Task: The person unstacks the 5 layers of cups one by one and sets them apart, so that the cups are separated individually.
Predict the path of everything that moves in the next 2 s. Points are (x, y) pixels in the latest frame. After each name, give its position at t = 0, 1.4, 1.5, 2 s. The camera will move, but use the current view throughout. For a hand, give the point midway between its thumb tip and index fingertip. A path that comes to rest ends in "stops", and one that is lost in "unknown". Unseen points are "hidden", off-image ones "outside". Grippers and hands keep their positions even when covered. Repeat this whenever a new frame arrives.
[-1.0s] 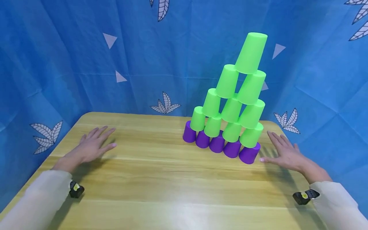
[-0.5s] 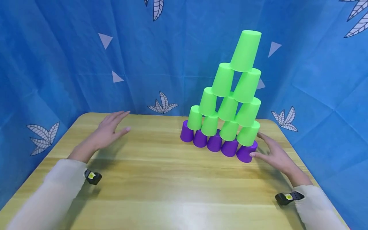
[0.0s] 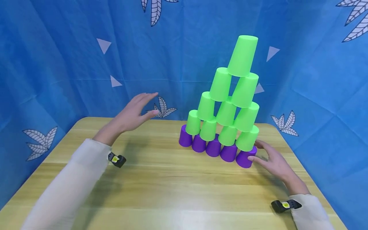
left hand: (160, 103) (237, 49) (240, 49) (242, 46)

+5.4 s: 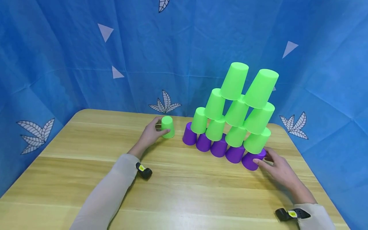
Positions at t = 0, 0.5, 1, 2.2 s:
left hand: (169, 123) (166, 120) (165, 117) (208, 79)

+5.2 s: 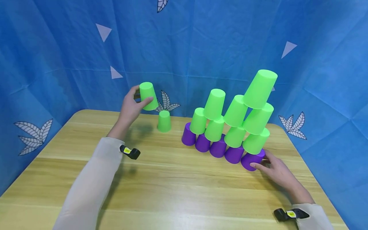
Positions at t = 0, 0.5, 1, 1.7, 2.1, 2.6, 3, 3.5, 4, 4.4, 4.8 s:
green plastic cup: (148, 96) (144, 105) (147, 111) (150, 120) stops
left hand: (150, 92) (144, 101) (147, 108) (149, 115) (150, 117) (150, 116) (149, 112) (151, 106) (164, 103) (187, 97) (218, 92)

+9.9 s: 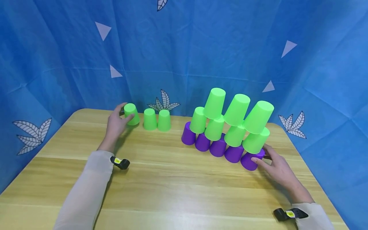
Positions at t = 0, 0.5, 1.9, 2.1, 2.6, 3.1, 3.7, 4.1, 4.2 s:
left hand: (132, 108) (135, 111) (135, 107) (140, 104) (167, 99) (202, 96) (220, 95) (217, 92) (215, 91)

